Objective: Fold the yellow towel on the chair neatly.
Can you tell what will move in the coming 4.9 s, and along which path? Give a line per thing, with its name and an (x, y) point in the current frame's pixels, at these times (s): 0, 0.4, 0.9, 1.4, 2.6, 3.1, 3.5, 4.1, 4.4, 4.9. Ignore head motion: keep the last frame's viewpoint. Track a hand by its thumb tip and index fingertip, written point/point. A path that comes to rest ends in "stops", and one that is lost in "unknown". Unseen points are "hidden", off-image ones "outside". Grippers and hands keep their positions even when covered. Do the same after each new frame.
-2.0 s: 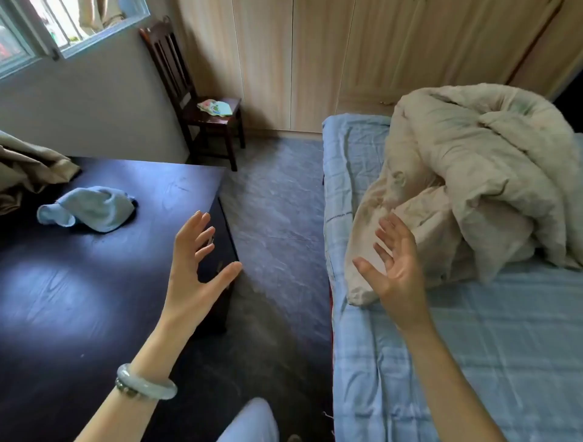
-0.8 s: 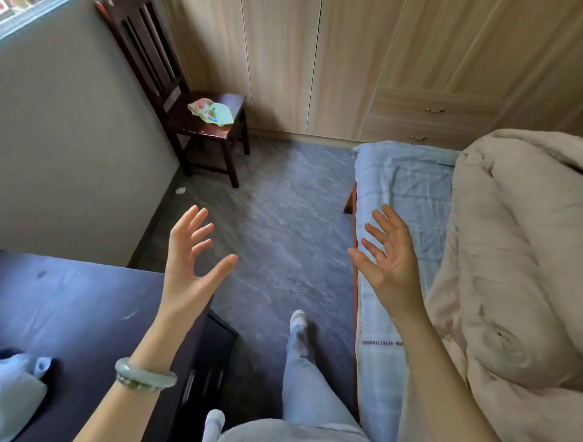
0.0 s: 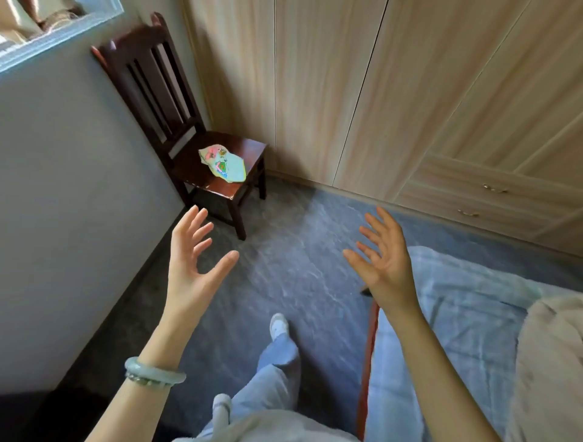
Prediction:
yellow cartoon-print towel: (223, 163) (223, 163) (223, 163) (223, 163) (223, 163) (223, 165) (219, 157) (217, 161) (217, 160) (216, 150)
left hand: (239, 252)/(202, 205) (255, 129)/(222, 99) (258, 82)/(228, 66) (246, 63)/(215, 60) (240, 164)/(226, 164) (220, 162)/(207, 169) (214, 158)/(213, 160) (229, 172)/(226, 170) (218, 162)/(211, 164) (203, 148)/(196, 154)
right hand: (344, 252)/(372, 207) (327, 131)/(347, 98) (304, 74)/(310, 48) (270, 59)/(263, 37) (236, 136)/(230, 136) (213, 147)/(213, 145) (208, 138)/(205, 141) (239, 143)/(236, 146) (216, 139)/(219, 135) (209, 124)/(208, 125)

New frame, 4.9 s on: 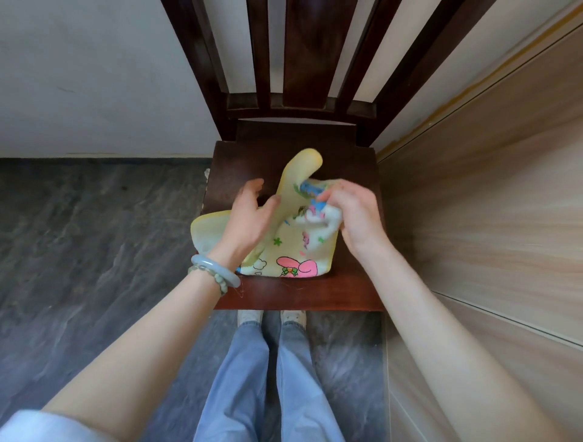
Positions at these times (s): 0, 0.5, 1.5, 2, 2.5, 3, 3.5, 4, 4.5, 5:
yellow cartoon-print towel: (287, 228) (292, 250) (288, 249) (285, 232) hidden (316, 284) (292, 274) (292, 240) (288, 228) (289, 226)
left hand: (276, 194)/(262, 180) (293, 232)/(305, 213) (245, 212)/(258, 208) unknown
right hand: (326, 199)/(318, 197) (346, 241)/(346, 230) (368, 249)/(368, 244) unknown

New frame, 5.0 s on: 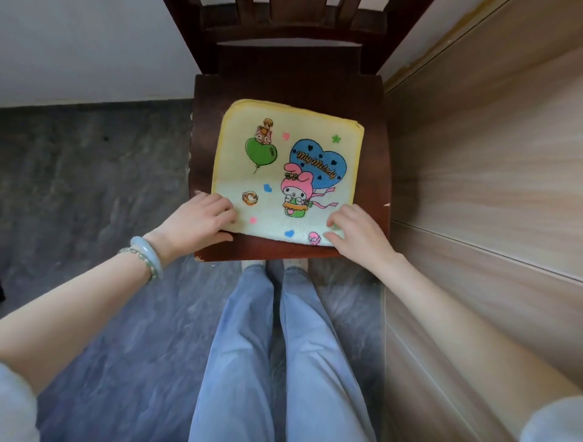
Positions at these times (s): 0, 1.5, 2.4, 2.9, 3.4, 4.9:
yellow cartoon-print towel: (286, 173) (276, 186) (273, 174) (273, 174) (273, 174) (272, 205)
left hand: (222, 242)/(224, 221) (203, 167)/(200, 164) (263, 187)/(258, 155) (229, 186)/(210, 148) (235, 182)/(232, 151) (215, 200)/(201, 184)
right hand: (328, 234)/(331, 226) (354, 150)/(352, 152) (280, 184)/(273, 161) (328, 179)/(346, 149) (315, 171)/(316, 139) (311, 217)/(306, 198)

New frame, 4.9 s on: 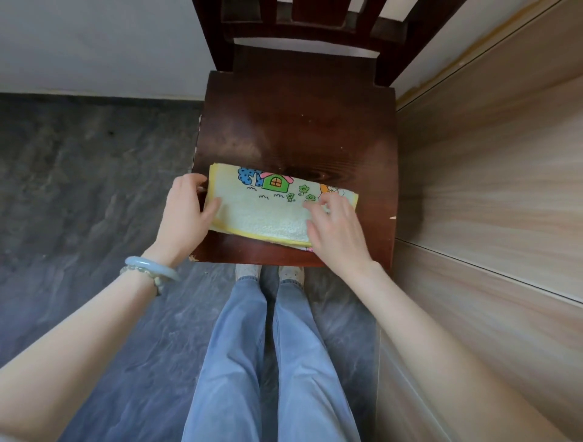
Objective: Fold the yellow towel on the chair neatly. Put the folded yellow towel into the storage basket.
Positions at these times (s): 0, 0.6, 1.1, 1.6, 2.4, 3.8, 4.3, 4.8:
yellow cartoon-print towel: (276, 207) (267, 205) (289, 208) (299, 208) (289, 209) hidden hidden hidden
left hand: (217, 197)/(204, 179) (222, 197)/(210, 182) (284, 214)/(275, 187) (301, 217)/(295, 189) (274, 211)/(252, 171) unknown
right hand: (315, 223)/(311, 203) (272, 227)/(277, 177) (320, 210)/(320, 195) (317, 206)/(316, 202) (305, 216)/(335, 179) unknown

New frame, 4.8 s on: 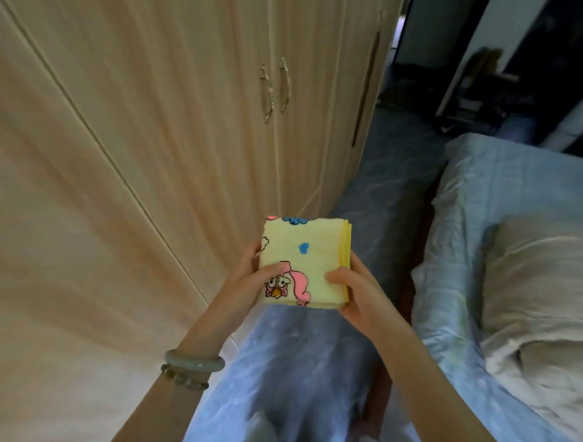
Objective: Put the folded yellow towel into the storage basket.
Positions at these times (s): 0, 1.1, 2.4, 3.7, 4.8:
yellow cartoon-print towel: (304, 262) (424, 106) (487, 40) outside outside
left hand: (294, 269)/(281, 240) (418, 103)/(417, 98) (482, 37)/(482, 37) outside outside
right hand: (322, 277)/(319, 245) (435, 110)/(435, 111) (493, 44)/(494, 43) outside outside

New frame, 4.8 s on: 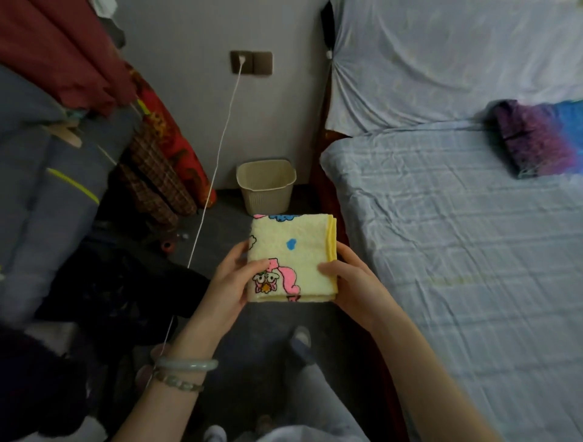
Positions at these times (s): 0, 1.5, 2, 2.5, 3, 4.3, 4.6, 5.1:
yellow cartoon-print towel: (291, 258) (270, 135) (264, 180) (260, 201) (260, 193) (260, 193) (260, 193) hidden
left hand: (270, 262)/(267, 240) (264, 135)/(259, 133) (260, 181)/(259, 179) (253, 200)/(252, 203) (257, 177)/(254, 174) outside outside (416, 46)/(445, 5)
right hand: (316, 269)/(317, 242) (278, 136)/(281, 137) (271, 182)/(270, 179) (267, 201)/(267, 202) (267, 180)/(267, 175) outside (357, 6)/outside (430, 64)/(484, 30)

